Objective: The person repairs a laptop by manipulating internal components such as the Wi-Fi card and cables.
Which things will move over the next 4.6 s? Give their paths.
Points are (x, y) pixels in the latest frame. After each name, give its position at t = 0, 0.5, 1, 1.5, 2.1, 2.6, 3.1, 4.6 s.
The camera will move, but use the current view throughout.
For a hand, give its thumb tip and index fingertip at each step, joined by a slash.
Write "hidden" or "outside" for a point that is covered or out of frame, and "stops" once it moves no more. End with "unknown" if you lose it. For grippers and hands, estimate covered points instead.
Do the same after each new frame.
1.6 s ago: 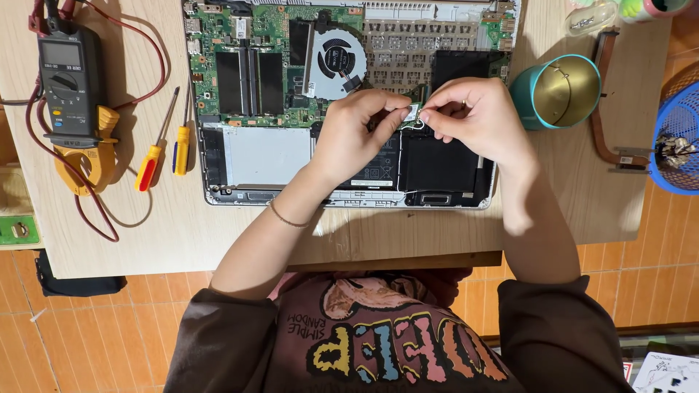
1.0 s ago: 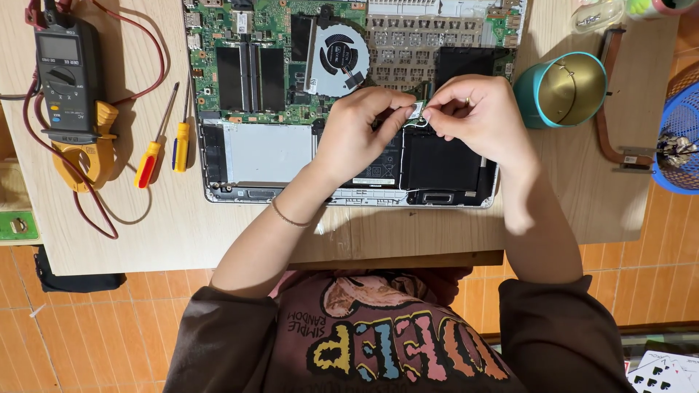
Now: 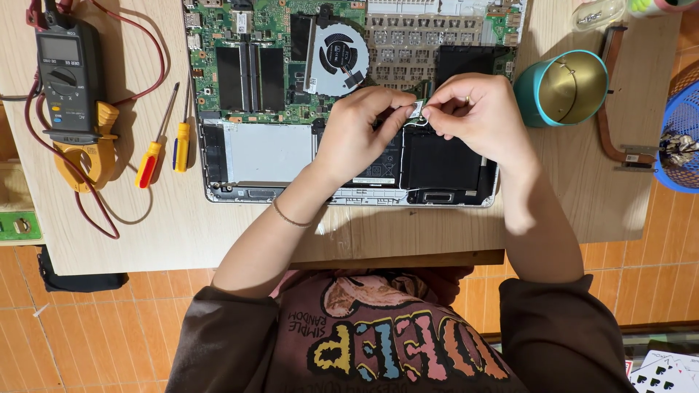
left hand: (409, 110)/(410, 101) (409, 112)/(411, 103) (409, 107)/(411, 100) (409, 108)/(413, 99) (406, 99)/(403, 89) (401, 96)/(402, 77) (399, 104)/(399, 97) (403, 106)/(402, 103)

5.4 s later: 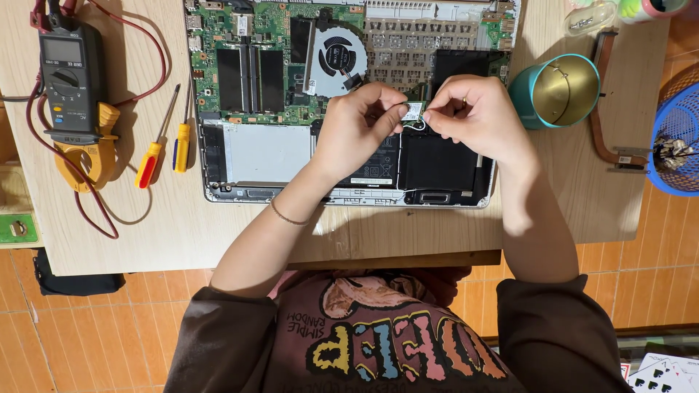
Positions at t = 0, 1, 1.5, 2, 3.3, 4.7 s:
thin white antenna cable: (415, 128) (415, 127) (416, 127) (415, 126) (415, 131) (401, 136)
right hand: (426, 116)/(432, 118) (426, 116)/(434, 118) (426, 116)/(436, 117) (425, 116)/(437, 116) (425, 122)/(427, 117) (411, 124)/(417, 118)

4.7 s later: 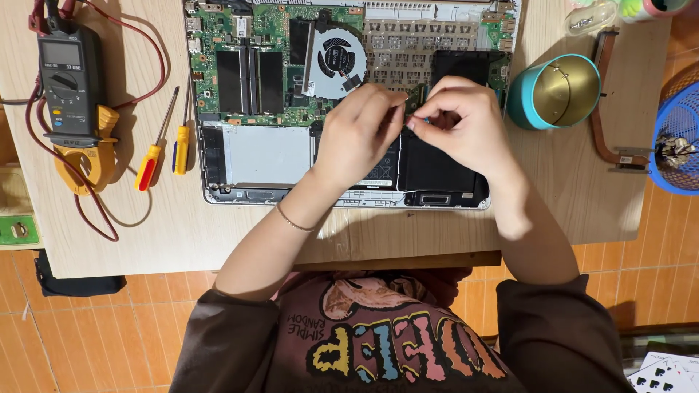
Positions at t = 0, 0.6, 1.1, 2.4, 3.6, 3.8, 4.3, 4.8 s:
small Wi-Fi card with white label: (406, 109) (423, 116) (402, 97) (389, 91) (404, 111) stops
thin white antenna cable: (401, 134) (406, 127) (410, 120) (406, 119) hidden hidden hidden hidden
left hand: (402, 106)/(399, 95) (407, 113)/(402, 106) (392, 101)/(385, 90) (392, 98)/(389, 79) (402, 115)/(400, 105) stops
right hand: (410, 123)/(417, 116) (426, 119)/(430, 102) (420, 115)/(422, 107) (430, 112)/(425, 109) (428, 120)/(423, 112) stops

